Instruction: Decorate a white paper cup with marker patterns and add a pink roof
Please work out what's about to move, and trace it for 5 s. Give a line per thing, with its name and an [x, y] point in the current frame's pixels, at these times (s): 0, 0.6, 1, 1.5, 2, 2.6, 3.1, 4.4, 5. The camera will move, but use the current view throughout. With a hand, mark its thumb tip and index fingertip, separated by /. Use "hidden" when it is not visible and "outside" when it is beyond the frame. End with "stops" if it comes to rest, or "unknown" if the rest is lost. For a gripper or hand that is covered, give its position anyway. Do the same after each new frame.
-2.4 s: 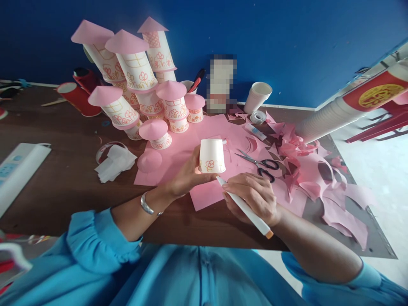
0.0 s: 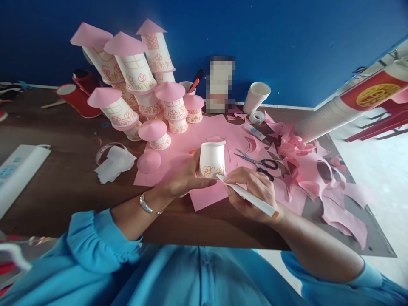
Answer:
white marker with orange end: [249, 197] [262, 183] [254, 183] [252, 196] [251, 194] [254, 198] [251, 197] [256, 190] [253, 195]
left hand: [221, 183]/[222, 140] [217, 176]/[222, 141] [218, 179]/[221, 140] [221, 180]/[222, 140] [221, 181]/[222, 137] [221, 182]/[221, 137] [222, 185]/[221, 140] [213, 174]/[219, 142] [215, 176]/[223, 154]
right hand: [228, 183]/[224, 186] [240, 173]/[240, 170] [233, 175]/[232, 170] [228, 184]/[227, 186] [229, 182]/[227, 183] [231, 185]/[228, 186] [229, 182]/[226, 186] [234, 178]/[233, 177] [230, 182]/[227, 183]

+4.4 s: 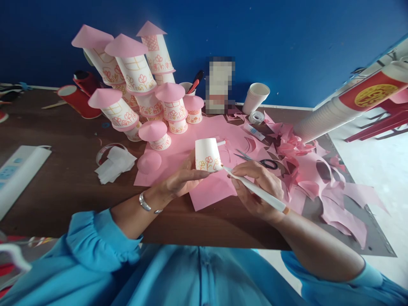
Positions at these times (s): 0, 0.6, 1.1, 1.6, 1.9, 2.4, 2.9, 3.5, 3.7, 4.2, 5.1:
white marker with orange end: [256, 190] [252, 195] [251, 194] [255, 196] [252, 196] [255, 185] [255, 189] [253, 188] [253, 187] [254, 181] [256, 179]
left hand: [213, 174]/[218, 143] [215, 176]/[223, 155] [217, 177]/[225, 146] [217, 176]/[222, 142] [220, 178]/[223, 139] [218, 179]/[220, 139] [217, 177]/[218, 138] [217, 177]/[220, 140] stops
right hand: [234, 178]/[232, 176] [230, 182]/[227, 183] [229, 179]/[227, 182] [232, 182]/[230, 184] [230, 181]/[228, 184] [233, 176]/[232, 178] [232, 178]/[230, 179] [230, 178]/[228, 177] [230, 177]/[228, 177] [233, 174]/[232, 172] [231, 173]/[233, 171]

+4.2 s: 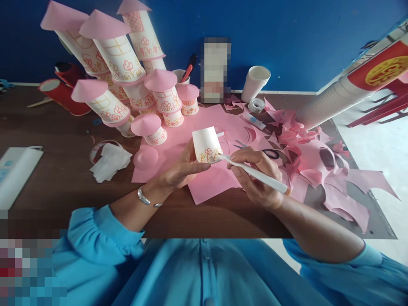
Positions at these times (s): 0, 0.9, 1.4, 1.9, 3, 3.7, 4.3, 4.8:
white marker with orange end: [254, 173] [257, 171] [250, 183] [249, 182] [253, 168] [252, 161] [251, 174] [249, 179]
left hand: [214, 166]/[216, 130] [217, 167]/[218, 132] [218, 169]/[218, 133] [218, 171]/[219, 134] [211, 160]/[212, 129] [211, 156]/[216, 132] [219, 167]/[221, 133] [220, 167]/[221, 133]
right hand: [232, 166]/[231, 164] [230, 165]/[232, 163] [226, 171]/[226, 171] [225, 171]/[225, 171] [230, 161]/[230, 156] [229, 158]/[229, 153] [226, 168]/[228, 166] [222, 171]/[224, 171]

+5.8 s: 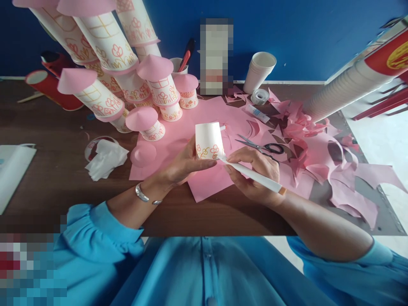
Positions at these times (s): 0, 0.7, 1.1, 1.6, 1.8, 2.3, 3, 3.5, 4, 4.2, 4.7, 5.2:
white marker with orange end: [253, 175] [256, 179] [251, 177] [249, 177] [259, 181] [264, 162] [258, 172] [253, 178] [252, 175] [257, 176] [253, 179] [251, 177]
right hand: [225, 164]/[227, 166] [226, 167]/[228, 169] [224, 166]/[225, 168] [223, 168]/[223, 168] [228, 169]/[229, 171] [235, 154]/[239, 149] [231, 164]/[230, 161] [225, 168]/[225, 167] [227, 165]/[226, 165] [229, 165]/[229, 166] [227, 168]/[226, 168] [224, 168]/[223, 166]

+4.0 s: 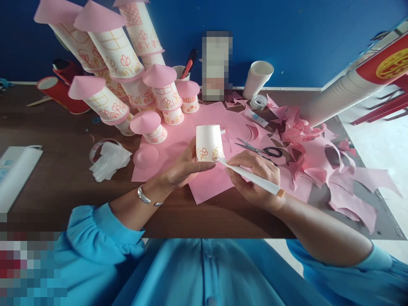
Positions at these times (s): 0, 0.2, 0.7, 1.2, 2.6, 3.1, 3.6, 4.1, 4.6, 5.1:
white paper cup with flower drawings: [209, 144] [208, 143] [210, 144] [211, 145] [208, 143] [206, 141] [206, 137] [205, 140] [205, 141] [203, 134]
white marker with orange end: [251, 177] [255, 178] [251, 180] [250, 179] [260, 168] [255, 175] [256, 174] [256, 176] [260, 170] [253, 165]
left hand: [220, 166]/[222, 127] [220, 166]/[223, 129] [221, 167]/[221, 130] [222, 167]/[220, 134] [218, 163]/[220, 127] [215, 160]/[218, 128] [207, 158]/[216, 132] [211, 159]/[217, 133] [214, 160]/[217, 129] [201, 150]/[211, 127]
right hand: [227, 168]/[226, 167] [229, 167]/[229, 168] [226, 171]/[226, 170] [224, 170]/[223, 168] [232, 161]/[233, 159] [232, 167]/[232, 166] [233, 167]/[236, 163] [232, 170]/[234, 163] [236, 164]/[235, 159] [236, 162]/[230, 149]

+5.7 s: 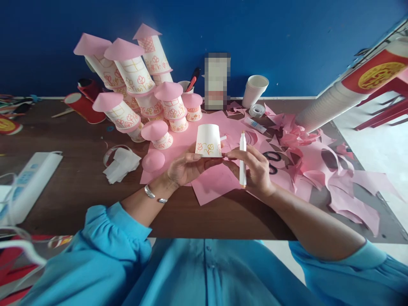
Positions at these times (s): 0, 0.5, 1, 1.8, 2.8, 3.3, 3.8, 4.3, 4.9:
white paper cup with flower drawings: [208, 140] [208, 144] [207, 140] [209, 139] [211, 144] [209, 146] [211, 146] [213, 148] [214, 149]
white marker with orange end: [243, 160] [237, 161] [249, 164] [256, 161] [258, 178] [255, 176] [258, 176] [255, 176] [253, 175]
left hand: [202, 155]/[217, 136] [211, 161]/[219, 136] [204, 156]/[214, 135] [207, 154]/[215, 134] [215, 162]/[220, 135] [219, 163]/[223, 134] [218, 163]/[224, 136] [220, 165]/[226, 135] [221, 167]/[226, 135]
right hand: [225, 161]/[223, 159] [224, 159]/[220, 159] [236, 164]/[231, 142] [239, 158]/[234, 144] [234, 170]/[235, 169] [232, 168]/[233, 168] [234, 168]/[234, 167] [232, 167]/[232, 166] [232, 165]/[231, 164]

